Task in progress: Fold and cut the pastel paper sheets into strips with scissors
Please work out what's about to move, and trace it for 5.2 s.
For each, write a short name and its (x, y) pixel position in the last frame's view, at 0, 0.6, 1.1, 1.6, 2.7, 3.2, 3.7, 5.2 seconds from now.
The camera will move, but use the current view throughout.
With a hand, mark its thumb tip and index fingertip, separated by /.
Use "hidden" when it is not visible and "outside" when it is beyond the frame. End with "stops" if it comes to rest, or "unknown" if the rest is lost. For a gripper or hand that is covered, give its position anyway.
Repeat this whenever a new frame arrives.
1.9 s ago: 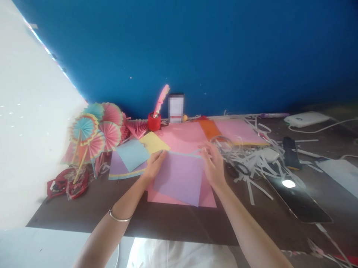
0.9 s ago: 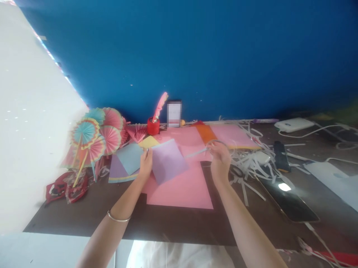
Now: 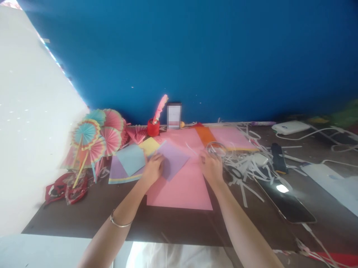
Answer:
narrow pale blue paper strip: (194, 151) (187, 154) (187, 154) (172, 157) (176, 168) (172, 160) (169, 158) (202, 151)
left hand: (160, 164)/(167, 159) (176, 171)/(180, 171) (175, 170)/(179, 171) (175, 169)/(180, 168) (172, 170)/(171, 173) (155, 164)/(159, 165) (154, 162)/(155, 166) (185, 154)/(183, 152)
right hand: (201, 156)/(197, 153) (186, 159)/(189, 155) (187, 158)/(191, 154) (181, 166)/(177, 167) (194, 158)/(192, 159) (211, 153)/(208, 154) (224, 154)/(223, 153) (202, 155)/(202, 156)

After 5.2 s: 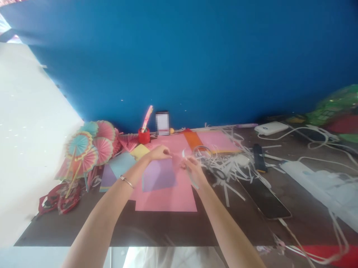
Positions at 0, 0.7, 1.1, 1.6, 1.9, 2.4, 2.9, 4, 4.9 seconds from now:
purple paper sheet with blue edge: (159, 174) (166, 177) (171, 174) (169, 183) (170, 188) stops
left hand: (171, 159)/(170, 157) (153, 158)/(153, 158) (152, 159)/(152, 158) (157, 162)/(160, 160) (161, 163)/(164, 163) (163, 166)/(166, 164) stops
right hand: (183, 158)/(184, 160) (172, 165)/(174, 166) (184, 159)/(185, 161) (174, 162)/(177, 165) (165, 163)/(170, 168) stops

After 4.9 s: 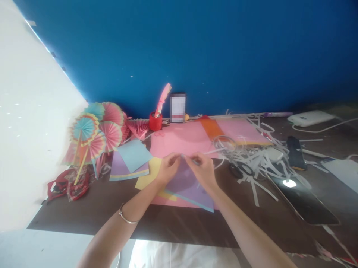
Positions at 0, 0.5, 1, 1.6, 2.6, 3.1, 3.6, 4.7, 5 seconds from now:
purple paper sheet with blue edge: (190, 184) (190, 183) (189, 182) (189, 181) (189, 176) stops
left hand: (181, 158)/(184, 157) (181, 156)/(183, 157) (177, 153)/(179, 156) (177, 153)/(181, 155) (176, 151)/(181, 151) (177, 152)/(181, 152) (180, 154)/(178, 149) (175, 152)/(174, 149) (177, 153)/(177, 144)
right hand: (186, 156)/(189, 161) (186, 156)/(188, 161) (189, 155)/(189, 159) (189, 154)/(190, 159) (194, 153)/(195, 157) (194, 153)/(194, 156) (193, 154)/(191, 156) (201, 150)/(202, 153) (196, 152)/(197, 155)

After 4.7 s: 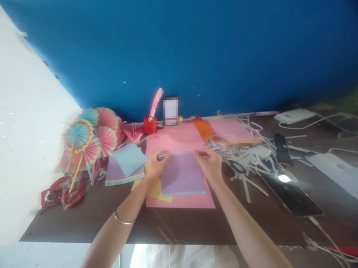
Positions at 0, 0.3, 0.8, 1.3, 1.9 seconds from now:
left hand: (170, 154)/(168, 151) (171, 154)/(170, 146) (175, 159)/(176, 158) (175, 158)/(177, 160) (178, 159)/(179, 162)
right hand: (193, 151)/(195, 154) (189, 153)/(190, 156) (189, 154)/(189, 155) (189, 154)/(189, 155) (185, 155)/(187, 152)

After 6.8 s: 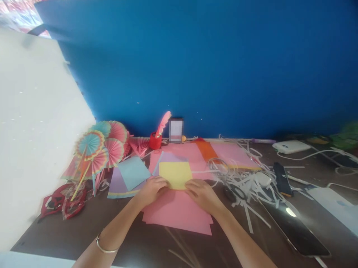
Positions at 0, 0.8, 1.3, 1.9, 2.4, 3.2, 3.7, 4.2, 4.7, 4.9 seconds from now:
left hand: (163, 187)/(172, 190) (162, 188)/(166, 190) (159, 189)/(165, 190) (160, 187)/(161, 189) (159, 186)/(162, 188) (164, 184)/(160, 188) (164, 185)/(161, 189) (163, 186)/(165, 184) (162, 194)/(174, 186) (164, 196)/(175, 187)

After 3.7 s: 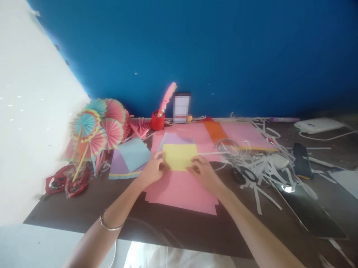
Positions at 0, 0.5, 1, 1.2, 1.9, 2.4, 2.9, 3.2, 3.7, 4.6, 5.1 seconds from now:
yellow paper sheet: (180, 157) (180, 157) (179, 157) (180, 157) (180, 157) (181, 158) (181, 158) (181, 157) (179, 156) (181, 160) (176, 150)
left hand: (167, 167)/(165, 170) (166, 167)/(169, 166) (166, 175)/(178, 168) (168, 177)/(179, 169) (168, 177)/(179, 169) (162, 176)/(173, 169) (151, 171)/(157, 173) (166, 170)/(171, 169) (165, 169)/(167, 172) (166, 167)/(170, 169) (164, 163)/(169, 164)
right hand: (188, 167)/(191, 169) (187, 167)/(191, 167) (188, 167)/(192, 169) (189, 167)/(193, 170) (196, 167)/(202, 166) (200, 167)/(206, 167) (200, 167)/(206, 166) (200, 167)/(206, 166) (190, 170)/(187, 174) (194, 171)/(195, 179) (194, 167)/(192, 159)

